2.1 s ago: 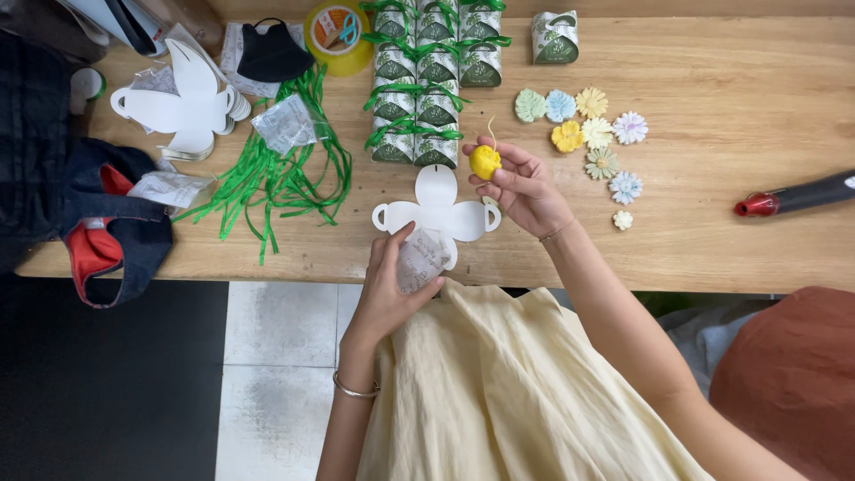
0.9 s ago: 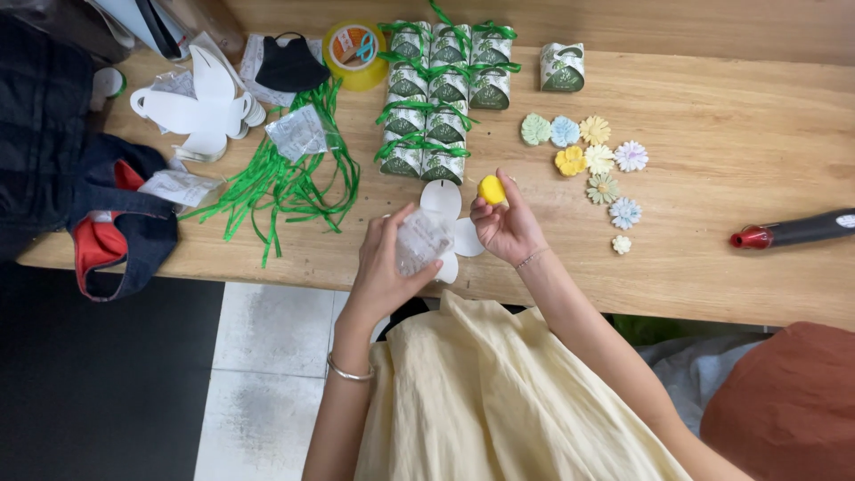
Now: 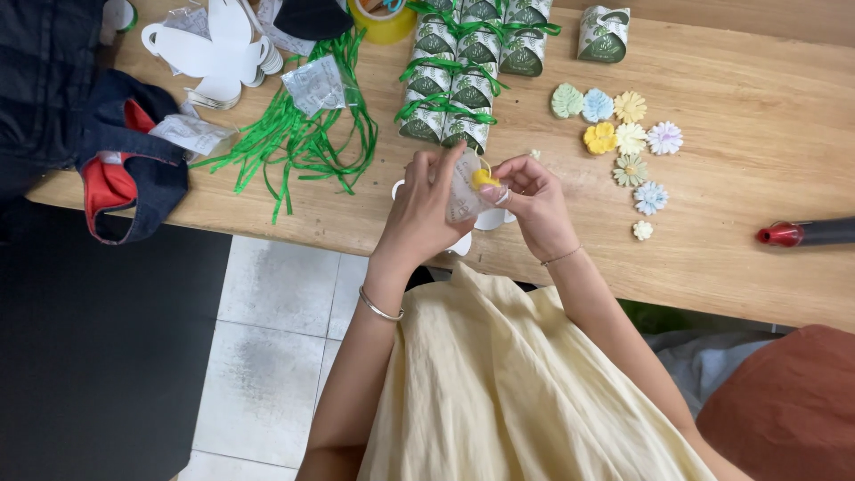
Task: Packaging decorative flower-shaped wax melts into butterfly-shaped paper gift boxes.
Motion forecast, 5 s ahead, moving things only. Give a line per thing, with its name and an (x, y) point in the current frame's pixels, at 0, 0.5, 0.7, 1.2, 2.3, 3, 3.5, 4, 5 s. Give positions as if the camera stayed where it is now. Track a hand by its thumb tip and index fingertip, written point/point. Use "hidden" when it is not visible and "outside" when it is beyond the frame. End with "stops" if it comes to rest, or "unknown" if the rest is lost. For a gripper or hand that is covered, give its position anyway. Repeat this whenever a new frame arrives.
yellow flower wax melt: (482, 179) (463, 211) (474, 200) (490, 195) (494, 214) (477, 211) (461, 195) (489, 229) (507, 229)
small printed plastic bag: (466, 187) (472, 207) (476, 200) (479, 195) (497, 214) (491, 219) (477, 189) (499, 211) (503, 215)
left hand: (474, 223)/(461, 140) (481, 227)/(472, 147) (493, 235)/(466, 147) (463, 189)/(469, 183) (469, 188)/(472, 185) (493, 216)/(498, 198) (482, 198)/(481, 177) (466, 214)/(478, 195) (482, 210)/(486, 213)
right hand: (486, 194)/(496, 177) (478, 209)/(475, 199) (487, 211)/(490, 197) (507, 192)/(508, 181) (511, 220)/(507, 197) (497, 227)/(496, 206) (524, 206)/(502, 201) (536, 197)/(546, 196) (551, 180)/(575, 134)

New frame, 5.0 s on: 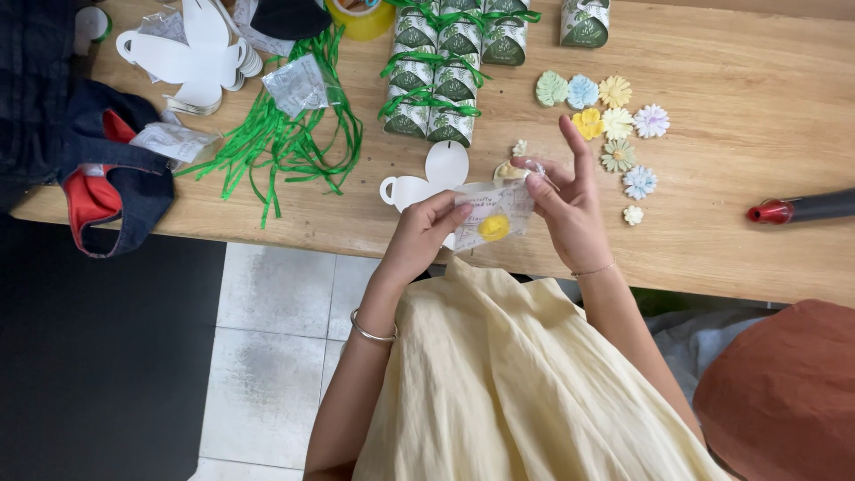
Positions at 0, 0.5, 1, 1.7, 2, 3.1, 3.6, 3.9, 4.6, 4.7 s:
yellow flower wax melt: (494, 227) (488, 216) (498, 230) (491, 230) (489, 230) (444, 208) (444, 209) (446, 208) hidden hidden
small printed plastic bag: (490, 214) (486, 203) (495, 213) (487, 218) (500, 219) (441, 206) (443, 207) (450, 208) hidden hidden
left hand: (469, 210)/(473, 212) (454, 196)/(445, 181) (496, 239)/(493, 191) (483, 241)/(487, 194) (488, 236)/(483, 214) (423, 209)/(404, 197) (445, 213)/(413, 183) (445, 211)/(417, 187) (449, 209)/(420, 177) (448, 209)/(420, 178)
right hand: (536, 177)/(558, 129) (521, 187)/(519, 189) (530, 181)/(527, 182) (518, 194)/(527, 206) (524, 190)/(529, 189) (446, 209)/(458, 197) (451, 210)/(468, 185) (494, 204)/(516, 185) (452, 206)/(458, 200) (450, 205)/(457, 199)

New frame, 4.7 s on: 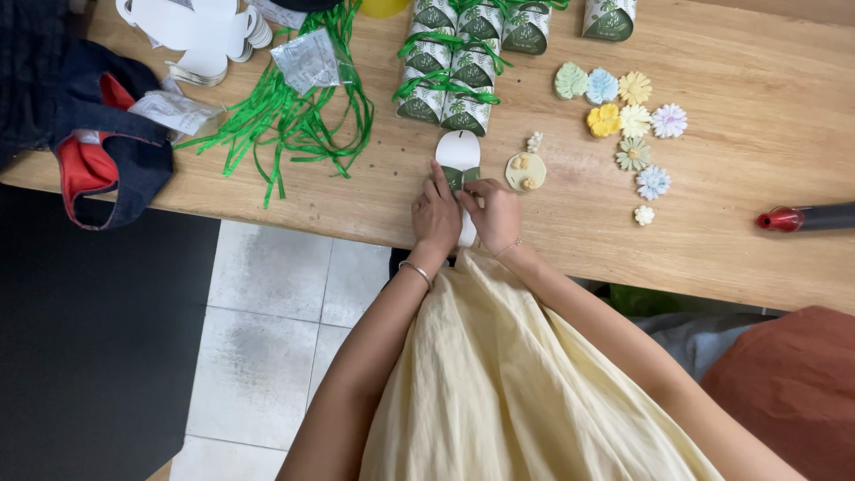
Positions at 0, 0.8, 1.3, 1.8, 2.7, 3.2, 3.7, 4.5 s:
green and white butterfly paper box: (460, 184) (444, 188) (455, 191) (457, 191) (463, 192) (462, 191) (452, 191) (625, 76)
left hand: (457, 196)/(431, 163) (422, 189)/(410, 154) (445, 192)/(443, 186) (454, 190)/(444, 179) (457, 189)/(452, 182) (457, 193)/(452, 182) (459, 207)/(442, 176) (459, 242)/(448, 203)
right hand: (461, 193)/(468, 187) (464, 193)/(460, 186) (464, 193)/(462, 184) (470, 190)/(468, 179) (509, 184)/(519, 175) (472, 205)/(474, 174) (456, 193)/(454, 185) (640, 94)/(636, 82)

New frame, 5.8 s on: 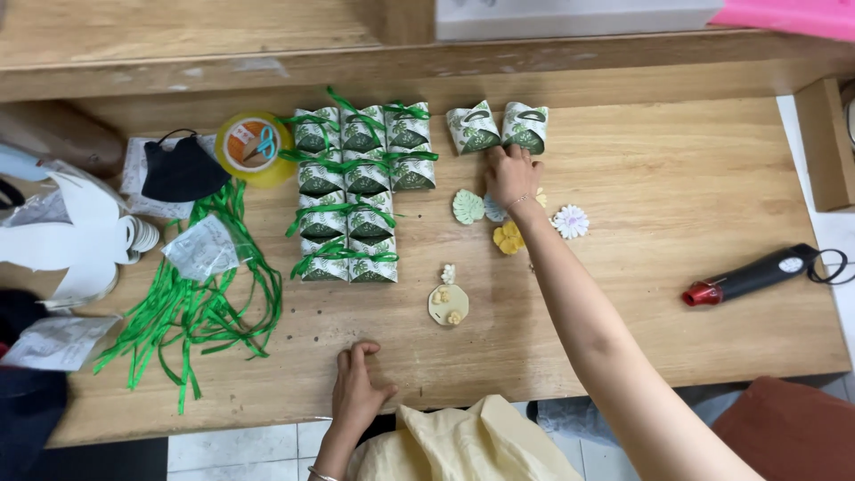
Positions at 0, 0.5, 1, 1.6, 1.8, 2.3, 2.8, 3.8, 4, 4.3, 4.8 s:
green and white butterfly paper box: (83, 243) (83, 243) (83, 243) (85, 242) (57, 260) (360, 349) (401, 322) stops
small printed plastic bag: (204, 250) (204, 250) (204, 250) (204, 250) (204, 250) (204, 250) (204, 250) (268, 294) (355, 370) (406, 392) (400, 389)
left hand: (396, 390)/(374, 348) (379, 386)/(358, 353) (183, 295)/(152, 286) (139, 255)/(139, 251) (126, 274)/(122, 274) (374, 400)/(379, 388) (310, 324)/(314, 309) (256, 308)/(234, 303) (336, 359)/(318, 346) (383, 382)/(376, 360) (356, 391)/(359, 346)
right hand: (491, 172)/(492, 155) (447, 214)/(444, 205) (369, 351)/(356, 343) (347, 388)/(335, 385) (338, 386)/(325, 383) (381, 359)/(370, 351) (413, 363)/(396, 353) (388, 322)/(385, 304) (382, 341)/(388, 326) (412, 356)/(429, 335) (433, 380)/(440, 361)

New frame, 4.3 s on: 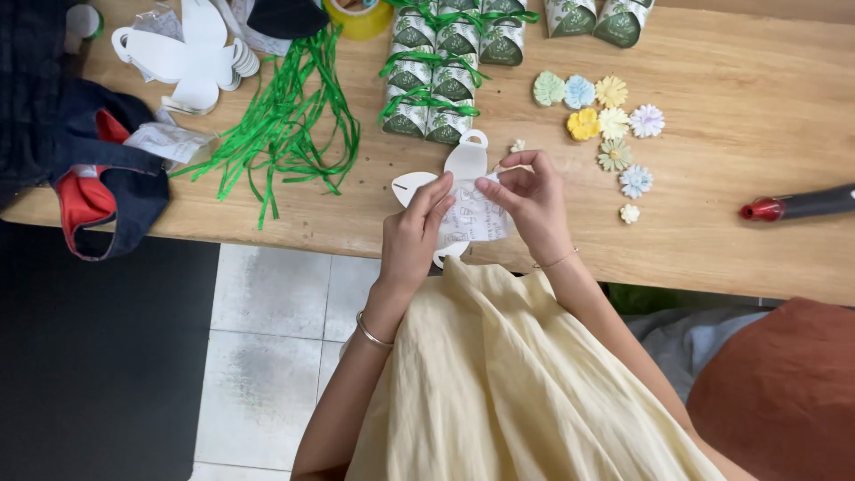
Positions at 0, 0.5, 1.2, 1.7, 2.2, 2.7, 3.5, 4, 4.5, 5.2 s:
small printed plastic bag: (472, 211) (469, 200) (478, 239) (452, 239) (437, 244) (435, 227) (425, 229) stops
small cream flower wax melt: (517, 146) (517, 146) (517, 146) (517, 146) (517, 143) (496, 126) (509, 162) (515, 152) (516, 150) (500, 143)
left hand: (451, 201)/(448, 179) (427, 201)/(430, 171) (485, 284)/(490, 206) (475, 276)/(455, 204) (466, 280)/(431, 205) (467, 260)/(426, 188) (458, 258)/(414, 191) stops
right hand: (480, 185)/(499, 169) (500, 203)/(510, 183) (490, 270)/(483, 196) (534, 166)/(533, 155) (511, 150)/(513, 137) (506, 148)/(507, 111) (520, 129)/(499, 122) (529, 130)/(481, 117) (533, 125)/(503, 140) (520, 142)/(494, 127)

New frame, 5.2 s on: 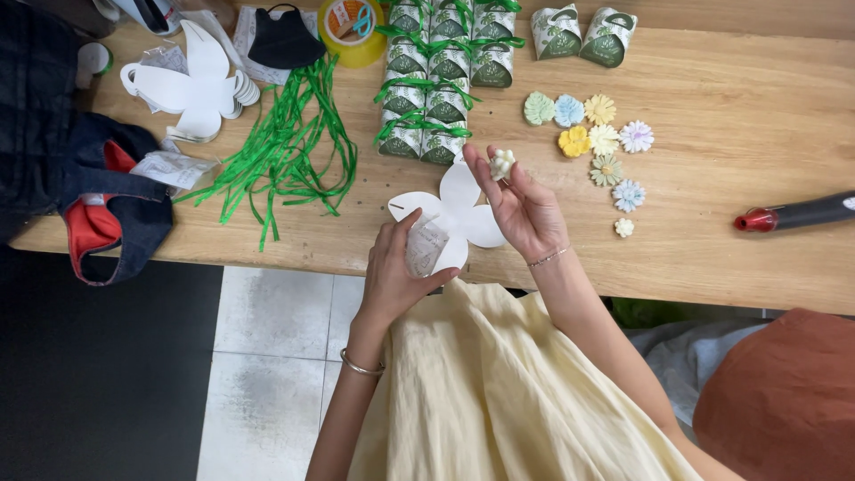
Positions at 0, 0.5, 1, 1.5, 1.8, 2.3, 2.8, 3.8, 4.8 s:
small printed plastic bag: (426, 247) (427, 244) (427, 241) (435, 227) (449, 229) (453, 234) (452, 225) (450, 224) (456, 217)
small cream flower wax melt: (501, 164) (481, 179) (487, 163) (485, 197) (456, 220) (447, 237) (465, 219) (446, 215) hidden
left hand: (455, 272)/(415, 209) (456, 271)/(417, 207) (457, 267)/(417, 203) (461, 256)/(428, 184) (466, 257)/(444, 183) (478, 258)/(442, 182) (449, 232)/(450, 217) (457, 229)/(452, 208) (445, 220)/(446, 205)
right hand: (521, 163)/(495, 149) (472, 197)/(489, 165) (505, 171)/(483, 152) (502, 170)/(474, 200) (470, 197)/(481, 230) (467, 222)/(457, 232) (483, 209)/(478, 215) (504, 205)/(466, 209) (494, 219)/(494, 215)

